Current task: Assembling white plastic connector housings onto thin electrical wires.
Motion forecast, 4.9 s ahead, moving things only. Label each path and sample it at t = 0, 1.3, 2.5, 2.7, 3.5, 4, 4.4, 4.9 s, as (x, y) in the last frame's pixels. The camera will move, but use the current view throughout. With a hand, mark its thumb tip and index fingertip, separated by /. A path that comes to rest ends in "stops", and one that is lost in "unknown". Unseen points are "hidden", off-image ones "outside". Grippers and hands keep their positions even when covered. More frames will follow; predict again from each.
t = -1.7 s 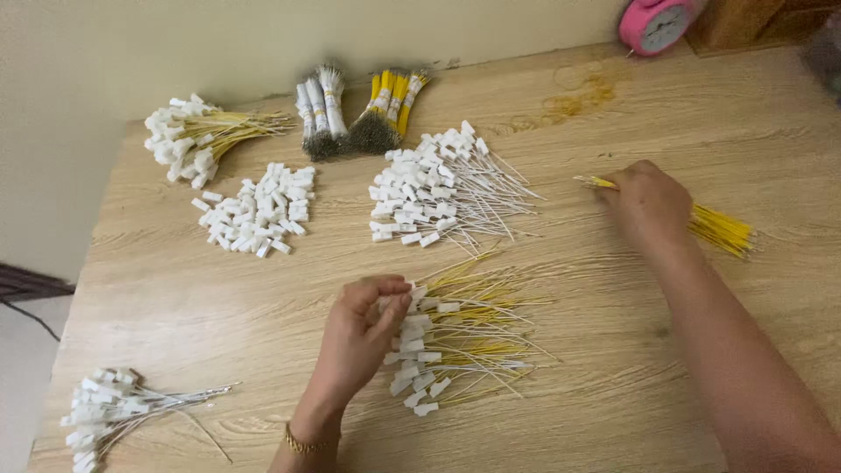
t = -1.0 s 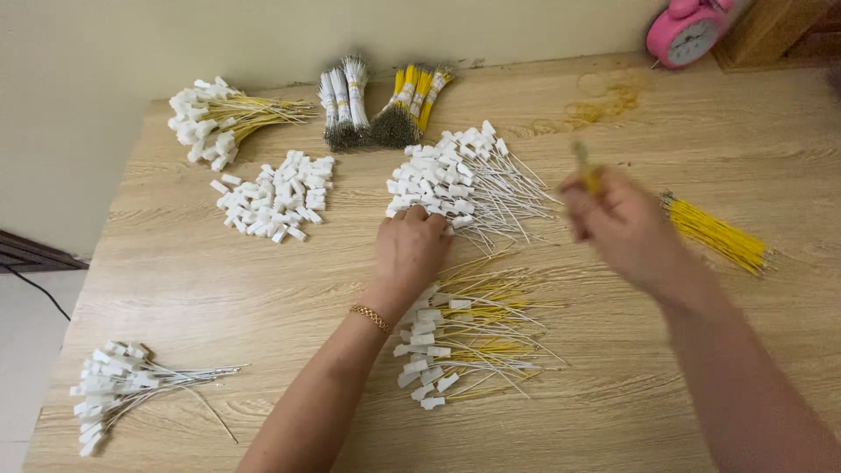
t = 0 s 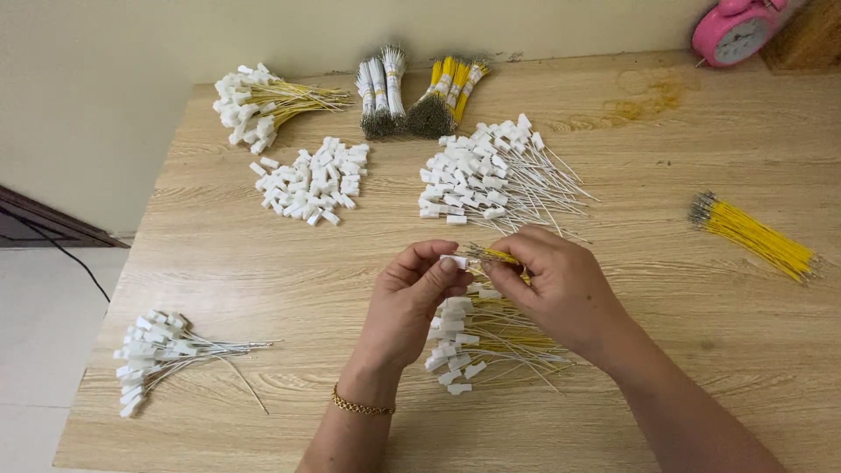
small bunch of yellow wires: (501, 256) (493, 265) (547, 210) (527, 219) (513, 242) (509, 251) (506, 252) (502, 253)
white connector with wire: hidden hidden (491, 197) (477, 214) (453, 249) (457, 257) (464, 262) (463, 260)
left hand: (446, 263)/(452, 249) (462, 273)/(464, 265) (497, 206)/(486, 192) (476, 218)/(483, 206) (453, 251)/(460, 242) (454, 260)/(463, 246) (461, 264)/(471, 251) (464, 262)/(473, 252)
right hand: (487, 270)/(492, 260) (488, 277)/(499, 273) (547, 219)/(543, 240) (529, 224)/(524, 240) (489, 255)/(485, 256) (492, 265)/(502, 263) (491, 267)/(496, 260) (491, 263)/(494, 257)

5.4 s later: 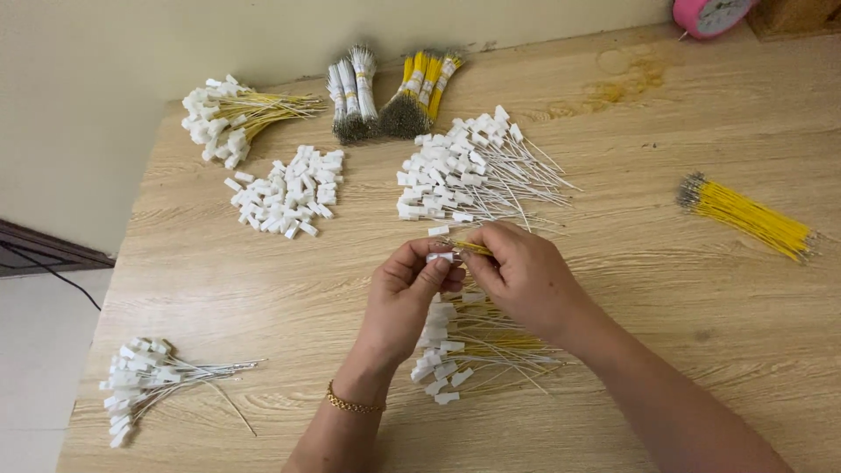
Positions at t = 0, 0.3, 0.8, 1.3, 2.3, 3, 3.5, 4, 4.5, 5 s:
small bunch of yellow wires: (473, 247) (475, 249) (470, 252) (543, 189) (499, 230) (493, 242) (498, 248) (486, 258) (494, 255) (505, 254)
white connector with wire: (438, 231) (438, 231) (438, 231) (443, 233) (455, 237) (446, 251) (443, 255) stops
left hand: (441, 260)/(450, 250) (446, 257)/(455, 252) (443, 262)/(451, 257) (462, 203)/(463, 184) (448, 240)/(454, 235) (442, 252)/(449, 248) (427, 254)/(422, 234) (437, 265)/(435, 241) (438, 266)/(439, 246) (438, 263)/(445, 249)
right hand: (465, 256)/(470, 249) (463, 255)/(469, 250) (461, 259)/(470, 262) (537, 192)/(535, 198) (473, 245)/(477, 240) (466, 255)/(461, 251) (472, 262)/(474, 252) (466, 271)/(472, 257) (477, 274)/(487, 266) (484, 269)/(491, 265)

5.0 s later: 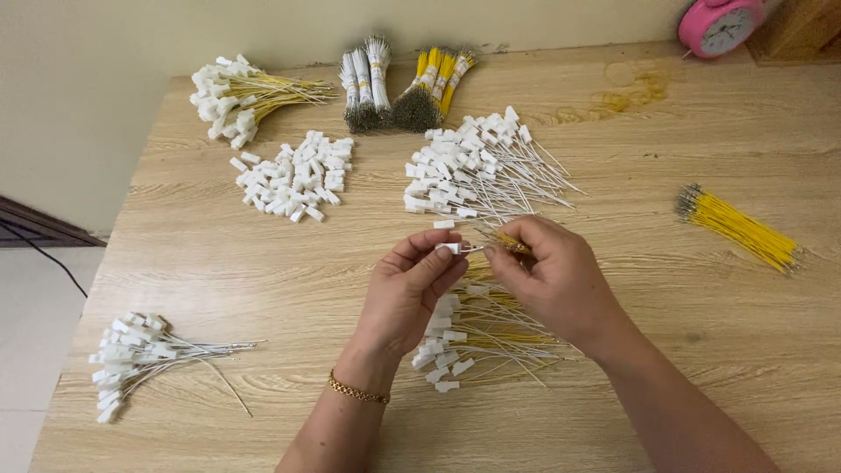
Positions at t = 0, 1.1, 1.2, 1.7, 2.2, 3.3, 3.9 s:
small bunch of yellow wires: (510, 243) (491, 254) (485, 263) (527, 221) (651, 190) (512, 223) (502, 237)
white connector with wire: (448, 248) (452, 265) (449, 265) (439, 263) (444, 265) hidden hidden
white connector with wire: (443, 225) (443, 225) (443, 225) (443, 225) (443, 225) (444, 221) (445, 246)
left hand: (443, 250)/(450, 237) (447, 268)/(451, 258) (446, 268)/(449, 256) (446, 265)/(452, 254) (437, 267)/(437, 252) (446, 229)/(450, 214) (432, 247)/(445, 236)
right hand: (489, 256)/(495, 254) (471, 267)/(478, 266) (469, 270)/(477, 269) (502, 223)/(491, 232) (627, 179)/(629, 173) (488, 223)/(490, 215) (473, 242)/(477, 235)

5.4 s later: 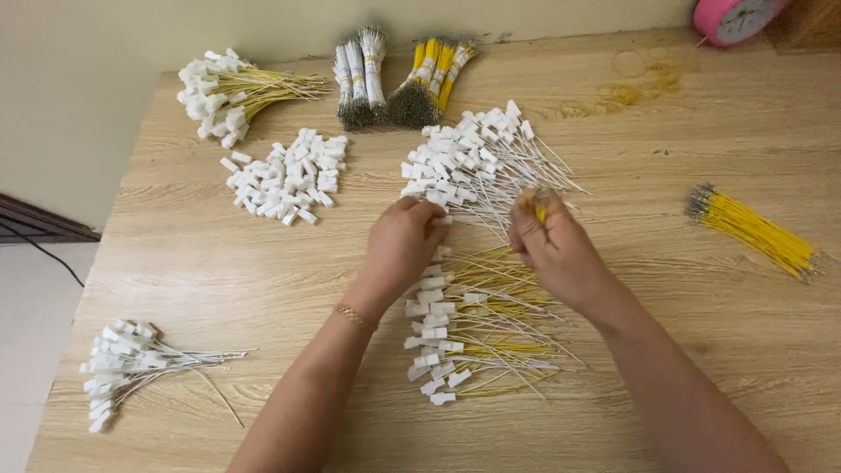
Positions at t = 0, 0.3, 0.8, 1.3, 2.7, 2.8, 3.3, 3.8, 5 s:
small bunch of yellow wires: (540, 210) (525, 226) (514, 231) (499, 244) (497, 229) (532, 206) (531, 217) (514, 228) (491, 244)
white connector with wire: (443, 219) (445, 225) (444, 244) (452, 252) (446, 251) (447, 253) (447, 253) (447, 253) hidden
white connector with wire: hidden hidden hidden hidden hidden hidden (424, 210) (446, 240) (452, 253)
left hand: (447, 228)/(442, 216) (444, 228)/(440, 220) (431, 236)/(445, 234) (430, 242)/(448, 243) (448, 260)/(450, 257) (452, 273)/(451, 272) (420, 215)/(420, 202) (441, 242)/(447, 231) (440, 253)/(449, 245)
right hand: (519, 203)/(521, 224) (492, 240)/(487, 235) (483, 246)/(485, 244) (481, 258)/(488, 248) (483, 246)/(488, 271) (511, 216)/(496, 227) (501, 229)/(500, 228) (486, 241)/(483, 239) (477, 254)/(481, 253)

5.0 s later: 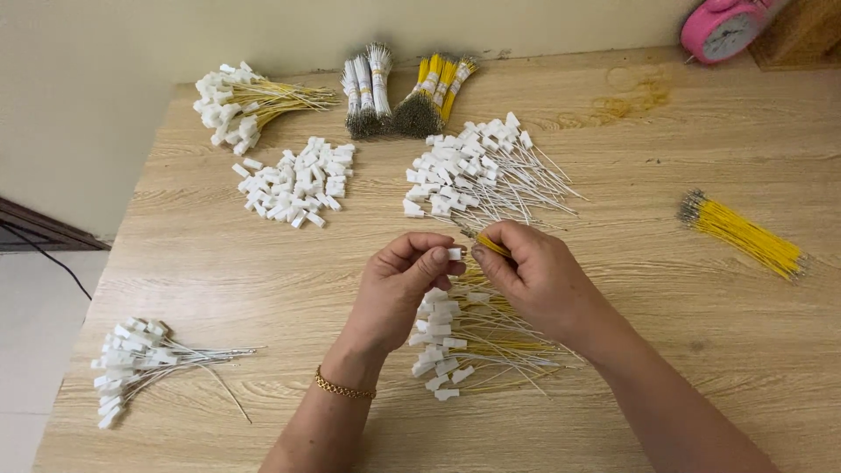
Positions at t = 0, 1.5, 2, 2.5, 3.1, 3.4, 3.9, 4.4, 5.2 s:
small bunch of yellow wires: (490, 244) (516, 222) (518, 233) (512, 244) (510, 236) (509, 240) (500, 244) (513, 225) (517, 215)
white connector with wire: hidden (438, 207) (445, 229) (471, 249) (458, 245) (458, 249) (459, 252) (457, 254) (456, 269)
left hand: (440, 254)/(449, 246) (437, 211)/(435, 199) (446, 234)/(441, 221) (464, 245)/(471, 245) (437, 238)/(454, 231) (436, 238)/(453, 232) (442, 244)/(455, 238) (457, 247)/(462, 242) (412, 215)/(409, 202)
right hand: (476, 254)/(480, 253) (497, 232)/(496, 235) (490, 247)/(495, 249) (485, 255)/(488, 254) (489, 251)/(495, 249) (488, 253)/(494, 251) (483, 257)/(490, 258) (500, 239)/(505, 260) (516, 224)/(511, 221)

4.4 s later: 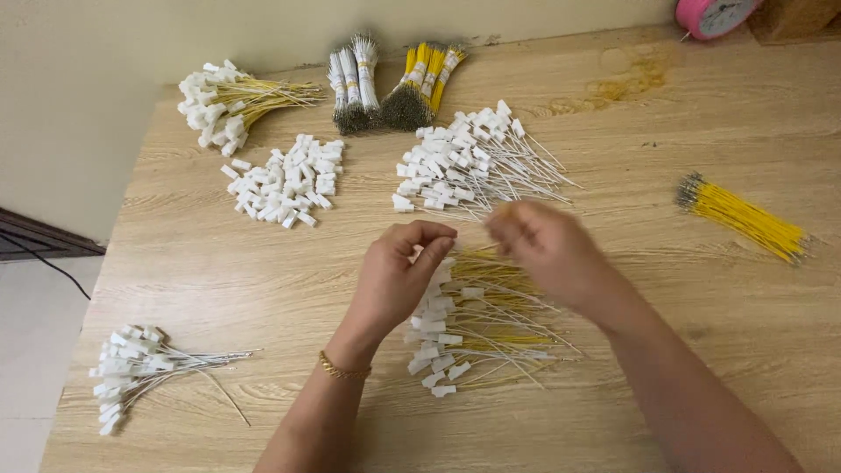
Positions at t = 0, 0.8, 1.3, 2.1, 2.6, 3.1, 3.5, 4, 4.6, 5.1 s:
small bunch of yellow wires: (502, 215) (506, 205) (488, 218) (615, 184) (513, 229) (504, 226) (489, 232) (483, 239) (480, 235) (473, 259)
white connector with wire: hidden (398, 203) (395, 202) (395, 209) (447, 227) (449, 231) (436, 236) (444, 243) (446, 241) (440, 261)
left hand: (446, 240)/(452, 235) (402, 210)/(399, 197) (405, 207)/(399, 204) (393, 215)/(394, 203) (448, 230)/(453, 222) (441, 230)/(448, 227) (421, 224)/(440, 229) (422, 232)/(444, 234) (431, 232)/(439, 236) (401, 211)/(404, 205)
right hand: (489, 231)/(495, 252) (505, 215)/(500, 212) (487, 217)/(473, 226) (598, 189)/(588, 188) (492, 235)/(490, 236) (475, 240)/(475, 234) (468, 245)/(476, 238) (460, 251)/(468, 242) (467, 245)/(475, 239) (462, 264)/(471, 275)

